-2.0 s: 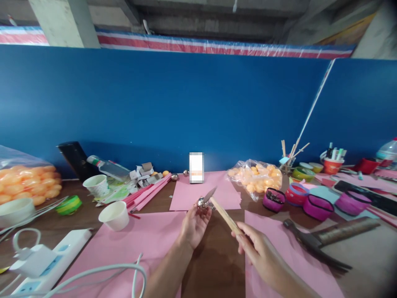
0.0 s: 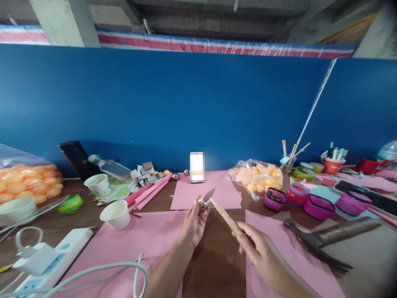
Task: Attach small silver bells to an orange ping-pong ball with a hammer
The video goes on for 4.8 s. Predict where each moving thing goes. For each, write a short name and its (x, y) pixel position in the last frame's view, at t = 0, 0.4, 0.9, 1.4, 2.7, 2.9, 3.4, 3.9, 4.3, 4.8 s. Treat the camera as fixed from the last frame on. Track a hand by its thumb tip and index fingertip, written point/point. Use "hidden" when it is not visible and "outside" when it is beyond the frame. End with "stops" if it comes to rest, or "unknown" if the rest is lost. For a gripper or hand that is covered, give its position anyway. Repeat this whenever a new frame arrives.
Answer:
small hammer with light wooden handle: (233, 224) (232, 227) (233, 226) (243, 226) (262, 221) (265, 224) stops
left hand: (198, 201)/(201, 196) (202, 204)/(202, 197) (201, 203)/(201, 196) (199, 202)/(200, 201) (203, 203)/(205, 203) (201, 202)/(202, 202) (196, 201)/(197, 201) (197, 202)/(198, 202) (200, 202)/(199, 198) (202, 204)/(198, 195)
right hand: (240, 233)/(233, 228) (241, 236)/(233, 228) (240, 235)/(233, 228) (246, 230)/(239, 218) (248, 216)/(240, 206) (230, 210)/(225, 204) (219, 200)/(215, 200) (218, 204)/(217, 206) (220, 203)/(218, 207) (219, 201)/(217, 202)

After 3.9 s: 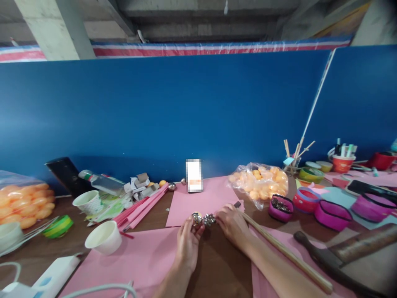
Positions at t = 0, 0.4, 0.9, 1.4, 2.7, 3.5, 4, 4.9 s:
left hand: (194, 218)/(195, 216) (197, 218)/(197, 212) (199, 219)/(196, 209) (202, 220)/(199, 208) (200, 218)/(199, 214) stops
right hand: (218, 217)/(217, 219) (220, 216)/(218, 220) (219, 215)/(216, 216) (214, 218)/(211, 220) (220, 232)/(220, 230) (232, 258)/(225, 252) (229, 255)/(226, 253) (216, 226)/(212, 225)

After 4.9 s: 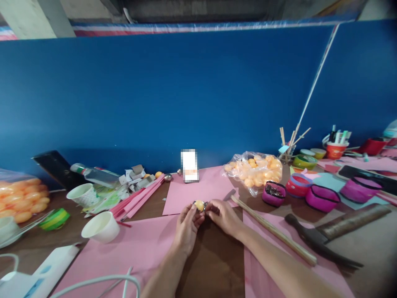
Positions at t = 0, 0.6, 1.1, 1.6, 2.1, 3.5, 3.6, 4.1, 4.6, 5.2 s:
left hand: (196, 207)/(196, 203) (197, 207)/(196, 203) (198, 207)/(197, 204) (198, 207)/(197, 204) (198, 207)/(198, 204) (198, 206)/(200, 201) (197, 206)/(201, 203) (200, 209)/(197, 199) (205, 213)/(201, 199) (198, 206)/(197, 199)
right hand: (211, 212)/(207, 212) (211, 208)/(207, 207) (210, 207)/(206, 201) (210, 207)/(205, 209) (211, 208)/(204, 206) (212, 207)/(207, 207) (212, 208)/(207, 208) (214, 203)/(208, 202) (207, 209)/(204, 200) (202, 215)/(199, 200)

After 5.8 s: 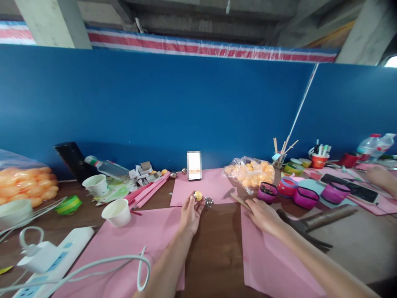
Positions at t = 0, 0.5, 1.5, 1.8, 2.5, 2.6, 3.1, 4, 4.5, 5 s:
small hammer with light wooden handle: (257, 215) (249, 216) (230, 215) (230, 215) (230, 215) (230, 215) (228, 216) (228, 216) (229, 215) (231, 212)
left hand: (194, 195)/(195, 191) (201, 199)/(196, 191) (206, 201)/(201, 193) (205, 201)/(202, 193) (207, 203)/(200, 192) (207, 203)/(201, 192) (207, 202)/(203, 196) (205, 200)/(201, 194) (204, 199)/(200, 198) (201, 198)/(200, 196)
right hand: (247, 209)/(246, 207) (239, 205)/(234, 205) (230, 213)/(219, 203) (229, 213)/(218, 205) (229, 212)/(218, 202) (229, 212)/(218, 203) (228, 214)/(217, 204) (227, 214)/(217, 204) (228, 213)/(218, 203) (229, 212)/(221, 203)

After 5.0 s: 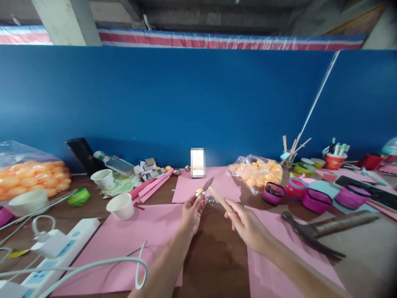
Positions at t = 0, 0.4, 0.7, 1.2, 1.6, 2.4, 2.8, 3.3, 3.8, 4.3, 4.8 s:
small hammer with light wooden handle: (232, 213) (230, 217) (230, 217) (231, 215) (230, 216) (230, 220) (229, 220) (231, 217) (234, 213) (255, 217) (262, 220)
left hand: (202, 197)/(201, 195) (201, 197)/(200, 193) (198, 195)/(200, 194) (197, 196)/(202, 194) (195, 197)/(201, 194) (193, 196)/(198, 197) (192, 195)/(198, 197) (197, 195)/(199, 191) (199, 196)/(201, 192) (191, 194)/(198, 194) (194, 195)/(202, 194)
right hand: (231, 212)/(222, 202) (229, 214)/(220, 205) (228, 214)/(220, 204) (229, 213)/(222, 202) (229, 214)/(221, 203) (228, 218)/(220, 208) (228, 218)/(219, 207) (230, 216)/(223, 206) (234, 213)/(226, 202) (253, 216)/(245, 206) (236, 211)/(229, 203)

